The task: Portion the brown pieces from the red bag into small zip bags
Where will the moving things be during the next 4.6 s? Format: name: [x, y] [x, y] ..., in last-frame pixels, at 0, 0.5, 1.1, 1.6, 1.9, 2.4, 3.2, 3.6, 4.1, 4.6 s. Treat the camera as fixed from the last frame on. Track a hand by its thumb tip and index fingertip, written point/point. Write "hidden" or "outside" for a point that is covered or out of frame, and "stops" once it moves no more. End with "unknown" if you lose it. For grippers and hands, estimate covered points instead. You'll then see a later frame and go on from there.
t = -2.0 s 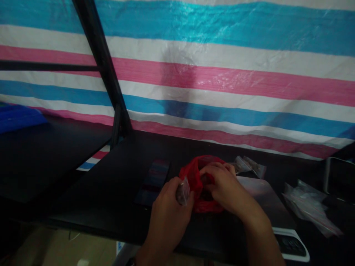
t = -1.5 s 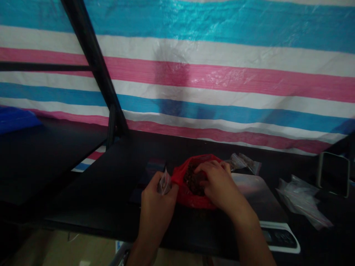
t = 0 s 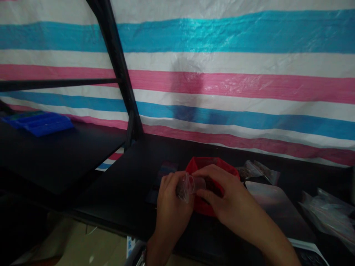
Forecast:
red plastic bag of brown pieces: [211, 181] [211, 181] [211, 181] [206, 189] [210, 189] [211, 186] stops
small clear scoop cup: [197, 184] [192, 183] [211, 179] [207, 180] [207, 174] [197, 182] [209, 172] [209, 174] stops
small clear zip bag: [185, 188] [185, 190] [183, 189] [171, 182] [180, 187] [188, 188] [188, 187] [187, 191] [247, 190] [282, 204]
left hand: [188, 187]/[189, 178] [192, 188]/[191, 178] [192, 183]/[188, 184] [182, 181]/[177, 183] [189, 181]/[187, 182] [195, 187]/[193, 180] [196, 180]/[193, 179] [195, 176]/[199, 173] [212, 202]/[218, 172] [210, 205]/[220, 195]
right hand: [199, 189]/[189, 180] [200, 185]/[179, 183] [214, 180]/[203, 174] [208, 182]/[200, 175] [212, 178]/[205, 170] [204, 187]/[190, 182] [212, 178]/[207, 170] [207, 183]/[200, 170] [259, 193]/[252, 190] [302, 188]/[290, 185]

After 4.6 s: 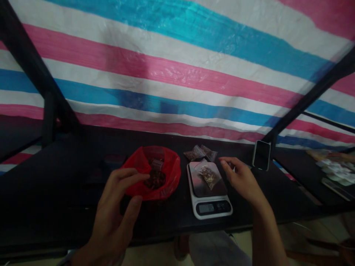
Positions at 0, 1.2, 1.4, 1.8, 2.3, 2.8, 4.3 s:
small clear zip bag: [208, 175] [208, 175] [208, 175] [196, 167] [163, 176] [157, 177] [157, 174]
left hand: [136, 190]/[148, 178] [132, 178]/[135, 175] [148, 173]/[141, 165] [175, 180]/[174, 173] [158, 168]/[165, 168] [156, 167]/[163, 170] [155, 168]/[158, 169]
right hand: [220, 161]/[216, 161] [221, 151]/[217, 152] [210, 166]/[210, 161] [195, 166]/[195, 161] [173, 162]/[170, 168] [163, 163]/[162, 168] [157, 167]/[156, 173]

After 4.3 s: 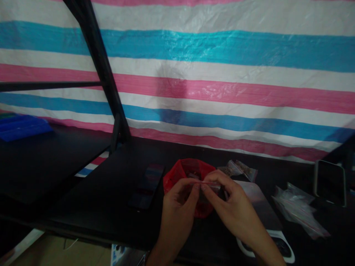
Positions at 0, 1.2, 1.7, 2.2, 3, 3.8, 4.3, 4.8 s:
red plastic bag of brown pieces: [190, 182] [197, 185] stops
small clear scoop cup: [194, 176] [194, 176] [194, 176] [194, 176] [194, 176] [199, 179] [208, 188] [198, 189]
small clear zip bag: hidden hidden [291, 199] [256, 183] [216, 217] [179, 197] [175, 204] [174, 200]
left hand: [201, 183]/[202, 185] [166, 173]/[168, 173] [174, 187]/[177, 185] [257, 243]/[236, 207] [237, 246]/[213, 197] [184, 192]/[185, 194] [184, 186]/[186, 196] [179, 179]/[180, 187]
right hand: [202, 183]/[201, 189] [221, 168]/[214, 163] [294, 201]/[289, 196] [264, 197]/[262, 197] [213, 206]/[219, 216] [205, 182]/[196, 174] [217, 195]/[200, 186] [200, 197]/[188, 188]

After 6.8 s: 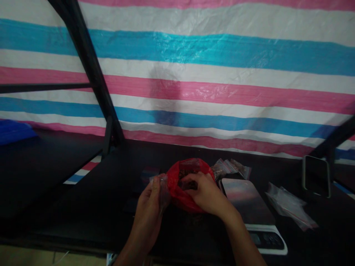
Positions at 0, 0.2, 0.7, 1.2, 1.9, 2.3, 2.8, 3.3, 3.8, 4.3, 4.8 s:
small clear scoop cup: [190, 185] [192, 183] [191, 179] [186, 182] [192, 175] [189, 177] [195, 178] [194, 187] [192, 194] [190, 187] [189, 183]
small clear zip bag: [160, 190] [161, 189] [158, 188] [157, 186] [176, 187] [179, 188] [163, 185] [164, 193] [163, 195] [163, 190] [178, 191]
left hand: [158, 177]/[168, 176] [166, 175]/[169, 174] [154, 173]/[164, 171] [153, 171]/[165, 170] [184, 189]/[180, 174] [186, 190]/[184, 175] [170, 176]/[169, 174] [174, 179]/[172, 183] [166, 176]/[173, 179] [169, 175]/[171, 177] [184, 194]/[182, 180]
right hand: [188, 191]/[180, 183] [196, 188]/[187, 178] [195, 182]/[186, 172] [187, 186]/[180, 178] [194, 179]/[187, 170] [197, 177]/[178, 172] [202, 182]/[192, 173] [203, 192]/[190, 186] [197, 201]/[187, 193] [194, 192]/[186, 184] [194, 186]/[183, 180]

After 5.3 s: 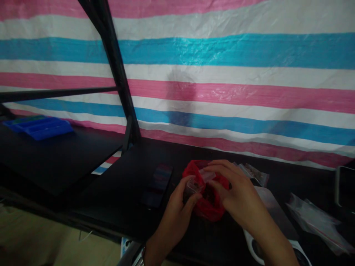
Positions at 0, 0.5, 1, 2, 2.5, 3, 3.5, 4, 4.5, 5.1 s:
small clear scoop cup: [207, 175] [204, 184] [204, 184] [204, 184] [207, 181] [205, 172] [207, 175] [210, 178] [209, 183] [210, 173]
small clear zip bag: [192, 187] [171, 185] [131, 187] [171, 192] [197, 195] [185, 186] [176, 185] [187, 182] [206, 188] [193, 183]
left hand: [198, 192]/[197, 178] [176, 184]/[176, 174] [134, 182]/[136, 171] [175, 190]/[176, 175] [199, 195]/[199, 188] [192, 175]/[190, 177] [179, 167]/[179, 178] [194, 181]/[187, 168] [210, 193]/[208, 179] [198, 185]/[192, 167]
right hand: [214, 178]/[203, 171] [208, 176]/[201, 172] [172, 184]/[175, 185] [207, 177]/[202, 177] [213, 184]/[203, 177] [210, 172]/[201, 169] [202, 184]/[190, 180] [213, 184]/[207, 175] [221, 189]/[199, 184] [214, 176]/[203, 166]

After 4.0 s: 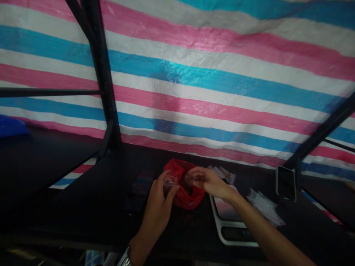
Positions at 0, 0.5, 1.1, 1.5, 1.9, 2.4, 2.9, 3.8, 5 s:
small clear zip bag: [170, 184] [186, 189] [175, 184] [178, 187] [201, 196] [233, 216] [247, 204] [237, 204] [237, 204]
left hand: [176, 183]/[170, 172] [189, 193]/[188, 181] [180, 186]/[174, 171] [180, 192]/[175, 171] [207, 203]/[198, 178] [239, 222]/[238, 214] [224, 214]/[220, 197] [214, 222]/[222, 218] outside
right hand: [192, 185]/[187, 177] [198, 187]/[180, 184] [193, 178]/[184, 169] [183, 195]/[180, 188] [209, 189]/[206, 196] [243, 207]/[240, 215] [256, 196]/[249, 196] outside/[253, 265] [258, 254]/[252, 244]

